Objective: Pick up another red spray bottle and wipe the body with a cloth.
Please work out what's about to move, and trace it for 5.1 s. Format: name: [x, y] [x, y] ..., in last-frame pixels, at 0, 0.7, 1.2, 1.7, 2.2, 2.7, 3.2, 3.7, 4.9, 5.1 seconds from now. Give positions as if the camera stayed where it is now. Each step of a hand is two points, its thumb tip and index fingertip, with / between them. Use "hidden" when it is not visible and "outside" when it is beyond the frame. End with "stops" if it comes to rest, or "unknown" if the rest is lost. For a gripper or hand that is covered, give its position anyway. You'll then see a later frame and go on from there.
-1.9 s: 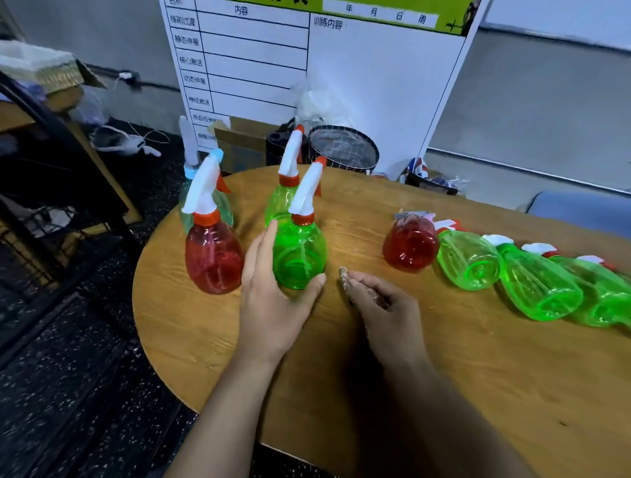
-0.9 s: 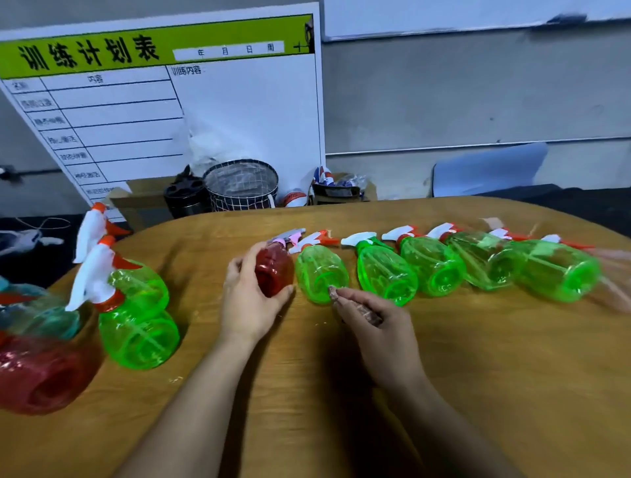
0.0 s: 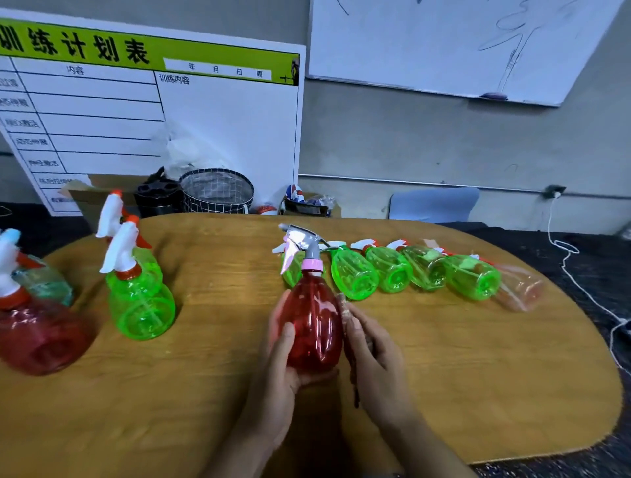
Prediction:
red spray bottle with grey head and pink trigger: [312, 317] [284, 321] [263, 334] [257, 342] [258, 346] [258, 351] [256, 353] [255, 351] [254, 363] [262, 345]
brown checked cloth: [350, 330] [273, 358] [255, 360] [255, 352] [294, 304] [280, 305] [292, 314] [300, 319] [263, 329] [245, 394]
left hand: [297, 330]/[295, 294] [244, 328]/[274, 301] [216, 339]/[253, 312] [207, 350]/[249, 318] [250, 361]/[242, 317] [254, 364]/[250, 320] [252, 366]/[246, 323] [243, 365]/[242, 321] [227, 351]/[248, 320] [227, 348]/[247, 318]
right hand: [348, 321]/[339, 301] [274, 385]/[256, 366] [252, 390]/[233, 366] [250, 379]/[237, 354] [284, 308]/[276, 293] [274, 315]/[271, 303] [287, 318]/[279, 312] [288, 312]/[281, 315] [256, 351]/[251, 320] [237, 424]/[222, 400]

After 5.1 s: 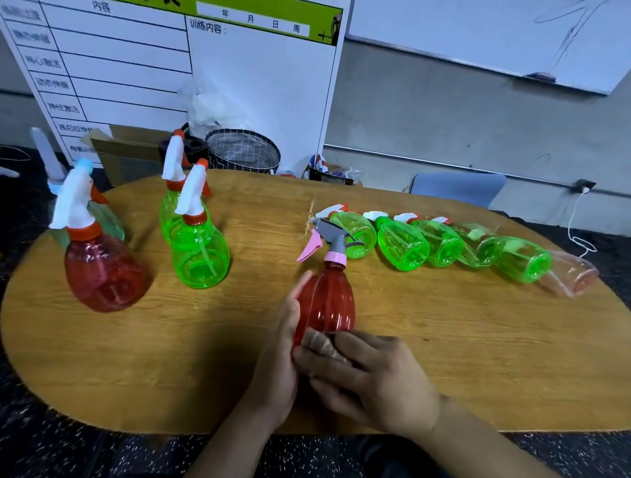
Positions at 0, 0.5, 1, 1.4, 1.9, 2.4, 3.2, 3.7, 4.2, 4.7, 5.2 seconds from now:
red spray bottle with grey head and pink trigger: [327, 303] [333, 298] [319, 308] [330, 299] [350, 293] [389, 296] [430, 329] [437, 331] [364, 312] [342, 310] [349, 305]
brown checked cloth: [322, 345] [323, 316] [338, 299] [379, 307] [375, 263] [409, 251] [477, 314] [487, 290] [425, 292] [367, 283] [367, 271]
left hand: [299, 301]/[313, 275] [290, 298]/[320, 278] [287, 299]/[317, 276] [339, 299]/[321, 265] [333, 286]/[337, 254] [364, 291]/[373, 260] [407, 316]/[425, 270] [411, 315]/[419, 270] [377, 313]/[349, 275] [325, 302]/[329, 273] [334, 302]/[335, 272]
right hand: [316, 372]/[300, 348] [318, 342]/[305, 325] [329, 326]/[315, 301] [373, 312]/[365, 290] [368, 273]/[355, 254] [402, 252]/[391, 233] [475, 346]/[446, 306] [484, 308]/[453, 267] [422, 292]/[415, 266] [368, 300]/[355, 279] [374, 278]/[363, 257]

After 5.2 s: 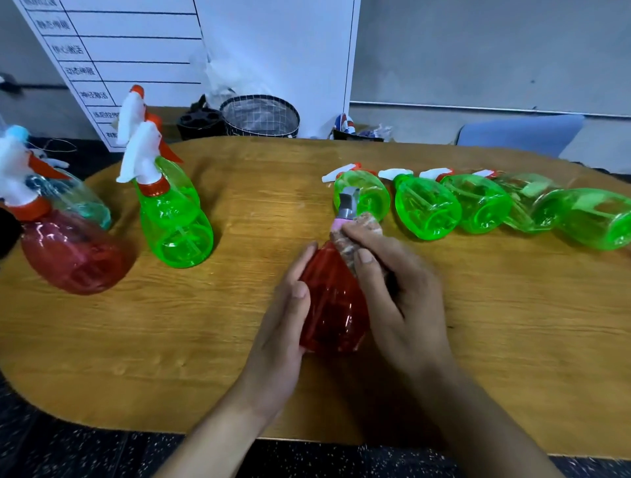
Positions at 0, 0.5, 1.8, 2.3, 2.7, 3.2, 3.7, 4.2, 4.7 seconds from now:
red spray bottle with grey head and pink trigger: [334, 288] [329, 287] [321, 282] [325, 293] [314, 277] [308, 271] [319, 297] [306, 284] [321, 295]
brown checked cloth: [358, 242] [368, 251] [380, 253] [347, 245] [312, 318] [316, 304] [350, 257] [362, 258] [350, 252]
left hand: [310, 284]/[319, 245] [300, 279]/[312, 242] [288, 278]/[305, 247] [301, 287]/[311, 246] [289, 277]/[301, 242] [284, 277]/[295, 241] [299, 287]/[311, 251] [301, 290]/[291, 241] [302, 287]/[311, 247]
right hand: [367, 251]/[355, 224] [368, 277]/[351, 248] [385, 266]/[375, 238] [357, 259]/[343, 228] [314, 344]/[297, 317] [316, 333]/[300, 301] [345, 274]/[334, 246] [362, 279]/[351, 249] [353, 268]/[339, 239]

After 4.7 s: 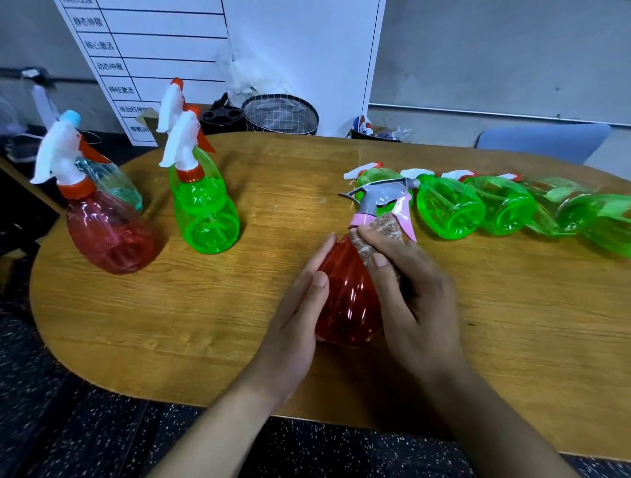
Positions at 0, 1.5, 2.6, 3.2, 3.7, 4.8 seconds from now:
red spray bottle with grey head and pink trigger: [349, 282] [334, 262] [329, 261] [334, 260] [348, 287] [346, 274]
brown checked cloth: [379, 241] [329, 302] [348, 275] [350, 283] [380, 257] [391, 268]
left hand: [332, 272]/[340, 236] [306, 259]/[320, 229] [315, 261]/[324, 230] [312, 260]/[322, 230] [330, 273]/[343, 241] [322, 261]/[333, 235]
right hand: [381, 257]/[368, 229] [330, 326]/[310, 306] [348, 299]/[331, 273] [347, 309]/[331, 280] [377, 277]/[363, 248] [397, 263]/[388, 240]

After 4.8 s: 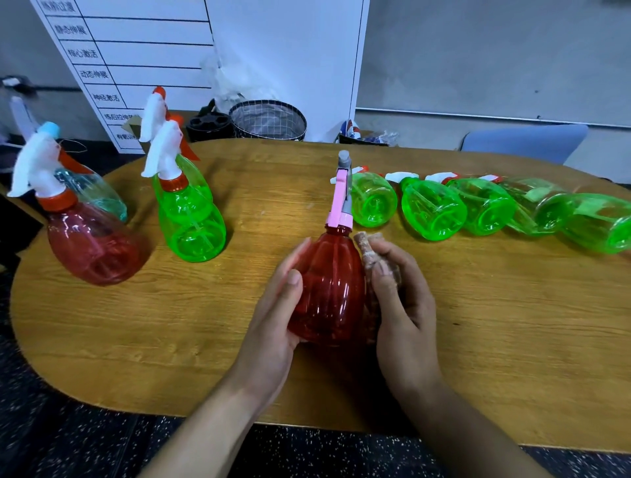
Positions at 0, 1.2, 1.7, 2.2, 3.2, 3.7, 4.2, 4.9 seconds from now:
red spray bottle with grey head and pink trigger: [330, 279] [318, 278] [320, 271] [337, 280] [331, 281] [342, 291] [350, 289] [363, 300]
brown checked cloth: [375, 271] [345, 277] [311, 310] [387, 254] [372, 255] [377, 248] [405, 227] [404, 229]
left hand: [306, 267]/[317, 240] [294, 268]/[319, 247] [282, 262]/[311, 243] [325, 284]/[320, 242] [364, 320]/[327, 250] [368, 330]/[344, 255] [372, 335]/[346, 257] [384, 351]/[362, 264]
right hand: [380, 266]/[371, 243] [348, 301]/[329, 276] [310, 336]/[291, 316] [392, 259]/[385, 231] [368, 264]/[370, 231] [366, 246]/[366, 223] [396, 227]/[398, 206] [397, 230]/[396, 207]

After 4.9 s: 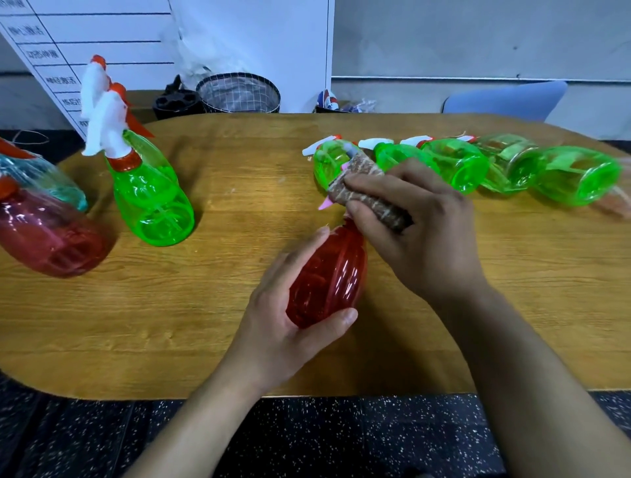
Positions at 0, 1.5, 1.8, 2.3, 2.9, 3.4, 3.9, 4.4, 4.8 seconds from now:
red spray bottle with grey head and pink trigger: [331, 268] [344, 270] [330, 264] [325, 262] [340, 272] [297, 246] [302, 246] [296, 242] [303, 246]
brown checked cloth: [369, 192] [413, 175] [410, 201] [415, 205] [425, 145] [408, 207] [365, 277] [353, 261] [354, 253]
left hand: [354, 316]/[329, 232] [357, 325]/[338, 241] [348, 316]/[326, 233] [345, 311]/[321, 231] [357, 323]/[337, 240] [308, 274]/[278, 210] [278, 256]/[289, 217] [267, 247]/[276, 213] [266, 247]/[281, 218]
right hand: [361, 193]/[360, 170] [407, 157]/[401, 135] [388, 182]/[381, 176] [387, 187]/[383, 183] [409, 139]/[412, 114] [397, 187]/[394, 174] [355, 259]/[347, 244] [344, 244]/[336, 232] [347, 237]/[343, 224]

